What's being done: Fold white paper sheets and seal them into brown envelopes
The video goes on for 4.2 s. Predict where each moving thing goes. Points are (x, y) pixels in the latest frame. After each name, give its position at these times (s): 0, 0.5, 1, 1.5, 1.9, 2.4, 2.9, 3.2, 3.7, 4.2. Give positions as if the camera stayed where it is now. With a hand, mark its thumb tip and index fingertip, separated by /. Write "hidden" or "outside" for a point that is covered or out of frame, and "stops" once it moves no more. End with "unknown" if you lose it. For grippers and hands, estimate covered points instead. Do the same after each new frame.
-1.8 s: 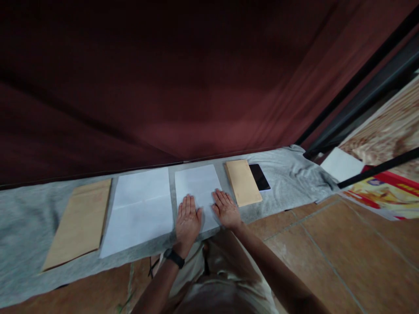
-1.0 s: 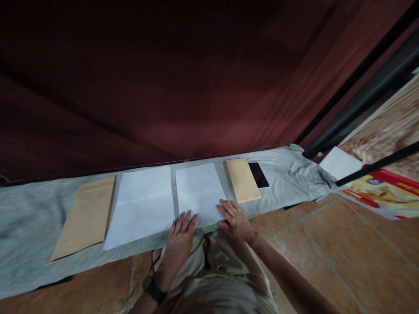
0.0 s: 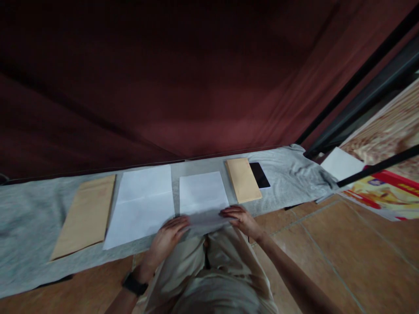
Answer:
small white paper sheet: (204, 202) (202, 192) (202, 189) stops
left hand: (180, 231)/(191, 224) (184, 206)/(184, 209) (183, 197)/(181, 203) (183, 194)/(180, 196) (183, 191)/(179, 193) (183, 191)/(179, 193) (184, 191)/(179, 192) (182, 191)/(178, 192) (205, 189)/(203, 180) (199, 191)/(199, 180)
right hand: (228, 221)/(220, 217) (224, 196)/(224, 202) (224, 191)/(223, 194) (222, 189)/(224, 188) (221, 186)/(223, 186) (220, 185)/(220, 177) (206, 191)/(207, 182) (206, 191)/(207, 182) (208, 191)/(207, 182) (199, 186)/(198, 178)

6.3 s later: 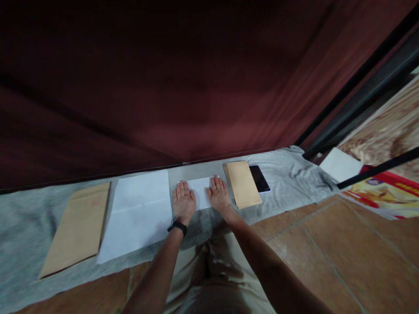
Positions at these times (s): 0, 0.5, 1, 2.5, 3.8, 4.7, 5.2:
small white paper sheet: (200, 194) (199, 193) hidden (202, 201) (203, 202) (202, 204) (200, 190)
left hand: (191, 193)/(185, 183) (202, 207)/(198, 195) (200, 207)/(194, 194) (201, 200)/(201, 188) (203, 219)/(198, 205) (193, 189)/(189, 188) (186, 207)/(189, 203)

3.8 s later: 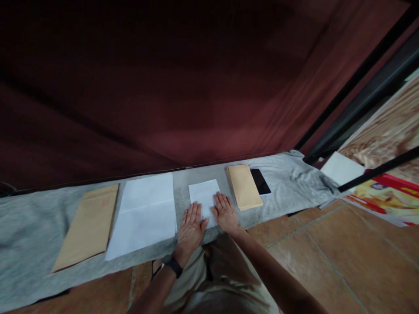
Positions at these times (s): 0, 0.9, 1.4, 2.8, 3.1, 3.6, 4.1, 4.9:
small white paper sheet: (206, 204) (204, 205) (202, 191) (203, 206) stops
left hand: (205, 220)/(201, 206) (196, 190)/(192, 190) (189, 207)/(193, 203) (201, 217)/(198, 203) (200, 217)/(197, 203) (211, 204)/(211, 192) (198, 202)/(194, 190) (197, 234)/(204, 219)
right hand: (213, 208)/(214, 196) (214, 187)/(214, 189) (222, 201)/(216, 196) (215, 222)/(209, 212) (206, 214)/(205, 201) (213, 214)/(213, 200) (213, 213)/(214, 199) (219, 226)/(214, 214)

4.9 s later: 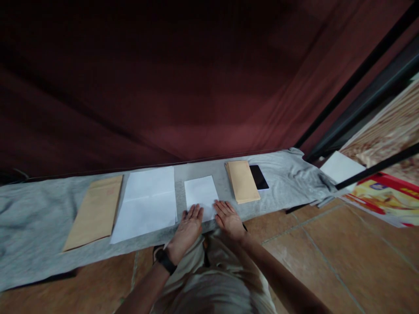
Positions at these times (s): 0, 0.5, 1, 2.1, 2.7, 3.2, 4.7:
small white paper sheet: (202, 199) (203, 202) (202, 202) (203, 207) (204, 207) (202, 206) (203, 200)
left hand: (196, 224)/(203, 211) (191, 228)/(201, 219) (190, 227)/(198, 222) (193, 232)/(203, 220) (191, 231)/(203, 218) (188, 227)/(202, 220) (193, 224)/(204, 209)
right hand: (216, 217)/(212, 206) (220, 219)/(213, 216) (222, 219)/(215, 216) (199, 209)/(191, 202) (200, 194)/(197, 184) (207, 212)/(202, 202) (207, 202)/(207, 191)

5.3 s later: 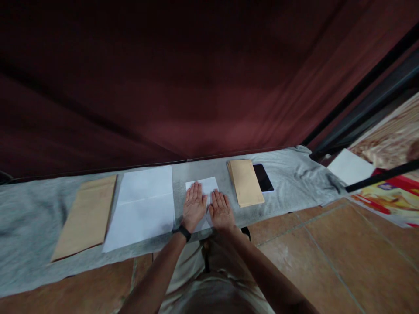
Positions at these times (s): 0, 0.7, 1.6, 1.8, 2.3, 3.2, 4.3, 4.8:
small white paper sheet: (204, 202) (204, 202) (203, 203) (204, 202) (205, 203) (203, 203) (205, 202) (196, 189)
left hand: (205, 197)/(201, 185) (205, 218)/(205, 202) (204, 200)/(205, 188) (202, 199)/(200, 186) (198, 196)/(193, 185) (199, 230)/(194, 213) (200, 230)/(195, 213) (190, 232)/(190, 215)
right hand: (211, 207)/(212, 194) (207, 213)/(208, 199) (207, 196)/(206, 187) (208, 195)/(210, 185) (212, 191)/(216, 181) (206, 206)/(205, 194) (218, 196)/(217, 193) (210, 194)/(203, 188)

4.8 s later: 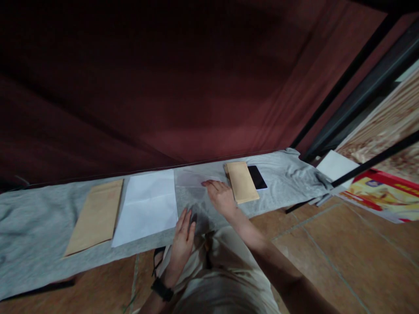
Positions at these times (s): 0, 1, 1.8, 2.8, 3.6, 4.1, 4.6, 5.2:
small white paper sheet: (196, 186) (201, 203) stops
left hand: (192, 225)/(192, 211) (201, 206)/(200, 194) (202, 218)/(204, 204) (204, 231)/(205, 216) (207, 201)/(203, 191) (200, 203)/(193, 192) stops
right hand: (209, 190)/(203, 185) (207, 203)/(206, 193) (206, 212)/(204, 202) (211, 220)/(209, 208) (221, 218)/(223, 204) (220, 214)/(221, 201) (206, 212)/(206, 200) (219, 209)/(223, 196)

